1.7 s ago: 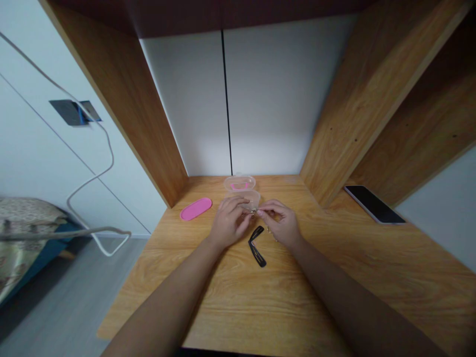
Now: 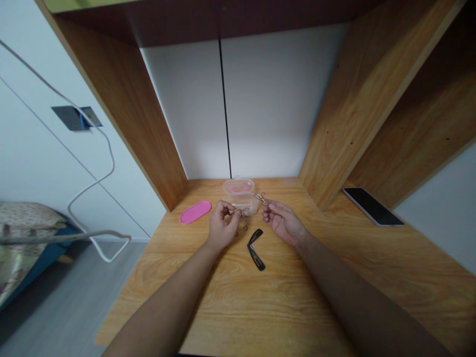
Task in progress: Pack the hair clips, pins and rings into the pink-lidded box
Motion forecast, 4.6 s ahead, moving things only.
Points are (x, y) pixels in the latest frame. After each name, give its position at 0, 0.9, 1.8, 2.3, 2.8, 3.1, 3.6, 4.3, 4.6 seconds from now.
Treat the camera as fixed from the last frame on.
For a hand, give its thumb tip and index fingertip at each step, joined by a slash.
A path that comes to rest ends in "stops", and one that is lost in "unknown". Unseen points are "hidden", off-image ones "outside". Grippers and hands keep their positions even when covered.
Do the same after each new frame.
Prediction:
gold bow hair clip: (239, 210) (236, 205) (247, 206) (248, 207) (247, 208) (246, 207) (244, 206) (248, 208) (250, 210)
gold bow hair clip: (262, 199) (261, 200) (262, 202) (258, 206) stops
left hand: (238, 210)/(234, 212) (240, 209)/(240, 213) (252, 216)/(252, 213) (254, 217)/(252, 217) (254, 219)/(250, 217) (251, 215)/(250, 213) (250, 215)/(247, 212) (253, 217)/(249, 216) (254, 219)/(248, 217)
right hand: (269, 206)/(266, 204) (264, 206)/(261, 209) (260, 210)/(257, 209) (257, 215)/(257, 213) stops

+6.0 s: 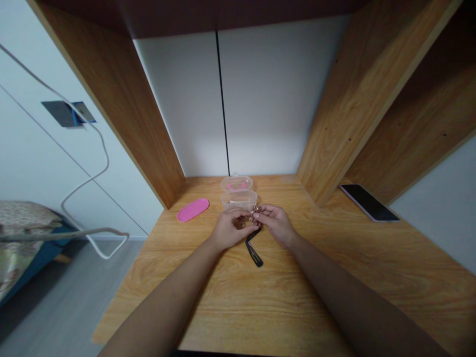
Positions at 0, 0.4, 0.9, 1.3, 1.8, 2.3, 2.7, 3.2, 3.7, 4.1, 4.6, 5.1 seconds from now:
gold bow hair clip: (248, 217) (246, 211) (249, 207) (242, 199) (242, 206) (246, 211) (247, 210) (231, 194) (234, 197) (235, 201) stops
gold bow hair clip: (257, 210) (259, 209) (260, 207) (258, 204) (253, 211) (253, 212) (253, 209) (234, 191) (236, 195) (238, 200) hidden hidden
black snap hair clip: (253, 234) (253, 234) (253, 234) (253, 234) (253, 234) (253, 234) (253, 234) (253, 234) (253, 234) (253, 234) (254, 232) (257, 224)
left hand: (259, 227)/(256, 220) (248, 216)/(249, 211) (249, 216)/(250, 209) (240, 207)/(239, 202) (241, 209)/(242, 203) (245, 213)/(247, 208) (247, 213)/(249, 210) (228, 201)/(227, 196) (231, 202)/(231, 198) (230, 202)/(229, 198) (231, 202)/(232, 200) (257, 249)/(247, 243)
right hand: (253, 215)/(255, 216) (253, 214)/(255, 215) (255, 210)/(252, 208) (256, 209)/(250, 205) (249, 215)/(241, 211) (248, 219)/(242, 221) (254, 212)/(252, 221) (257, 211)/(252, 201) (257, 214)/(251, 203) (257, 214)/(251, 204) (253, 231)/(246, 229) (255, 226)/(248, 225)

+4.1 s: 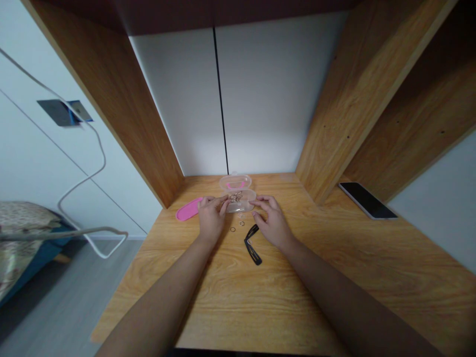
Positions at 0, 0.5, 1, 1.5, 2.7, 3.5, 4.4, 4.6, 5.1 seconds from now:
black snap hair clip: (252, 231) (253, 230) (255, 222) (256, 218) (255, 208) (254, 207) (250, 202) (247, 200) (242, 197)
black snap hair clip: (254, 254) (254, 254) (254, 256) (255, 237) (237, 201) (243, 208) (244, 203) (242, 201) (237, 198)
left hand: (228, 201)/(227, 197) (229, 201)/(230, 199) (256, 247)/(245, 241) (251, 235)/(242, 236) (230, 204)/(234, 204) (244, 213)/(245, 212) (244, 212)/(242, 215) (240, 210)/(240, 214) (240, 209)/(243, 210)
right hand: (255, 212)/(250, 203) (252, 229)/(245, 227) (254, 224)/(246, 224) (256, 219)/(248, 217) (254, 210)/(249, 206) (253, 211)/(256, 197) unknown

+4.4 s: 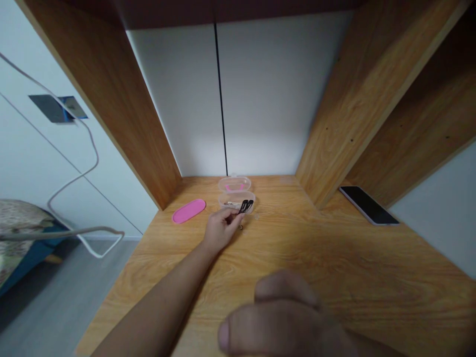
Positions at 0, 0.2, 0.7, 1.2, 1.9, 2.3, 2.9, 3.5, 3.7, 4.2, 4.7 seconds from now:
black snap hair clip: (250, 205) (248, 203) (244, 203) (255, 197) (246, 194) (244, 195) (243, 199) (239, 201) stops
black snap hair clip: (244, 206) (242, 205) (238, 203) (239, 203) (234, 201) stops
left hand: (243, 216)/(241, 218) (240, 213)/(240, 217) (239, 212)/(242, 213) (239, 210)/(240, 220) (240, 208)/(241, 215) (232, 204)/(236, 216) (231, 203)/(237, 213) (230, 204)/(238, 210) (242, 216)/(246, 220) (263, 250)/(253, 223) (263, 251)/(256, 231)

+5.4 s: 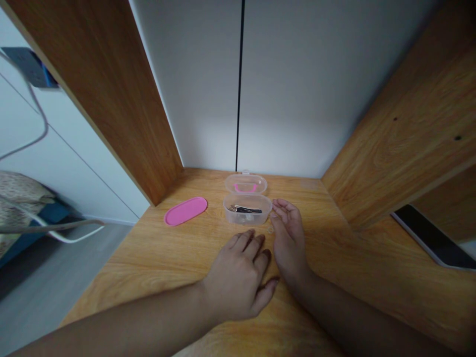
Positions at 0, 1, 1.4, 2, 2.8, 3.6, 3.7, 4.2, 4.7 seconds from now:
pink oval tray lid: (186, 210) (186, 210) (189, 210) (232, 219) (249, 199) (247, 204) stops
left hand: (277, 285)/(268, 257) (239, 240)/(246, 229) (194, 217)/(190, 196) (228, 233)/(232, 203) (228, 226)/(223, 192) (226, 224)/(229, 199) (226, 225)/(229, 199) (222, 222)/(234, 202) (226, 225)/(233, 202)
right hand: (274, 212)/(278, 204) (275, 211)/(278, 202) (277, 210)/(279, 202) (251, 230)/(250, 211) (263, 210)/(260, 203) (257, 214)/(252, 209) (258, 215)/(251, 208) (255, 223)/(249, 205) (252, 232)/(248, 200)

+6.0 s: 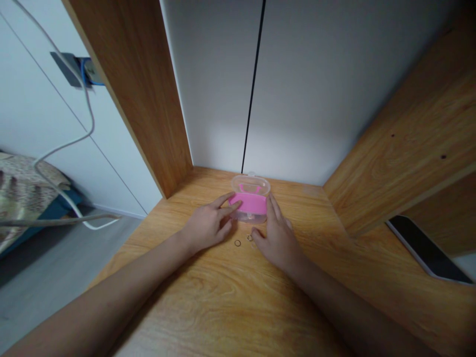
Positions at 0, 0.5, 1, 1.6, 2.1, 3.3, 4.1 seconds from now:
left hand: (231, 221)/(242, 204) (230, 220)/(240, 199) (230, 208)/(234, 198) (233, 203)/(237, 195) (232, 202)/(238, 194) (250, 256)/(252, 250) (245, 244)/(251, 245)
right hand: (257, 227)/(267, 194) (261, 223)/(266, 194) (265, 209)/(265, 195) (264, 207)/(263, 195) (265, 207)/(262, 192) (282, 208)/(275, 226) (264, 221)/(260, 242)

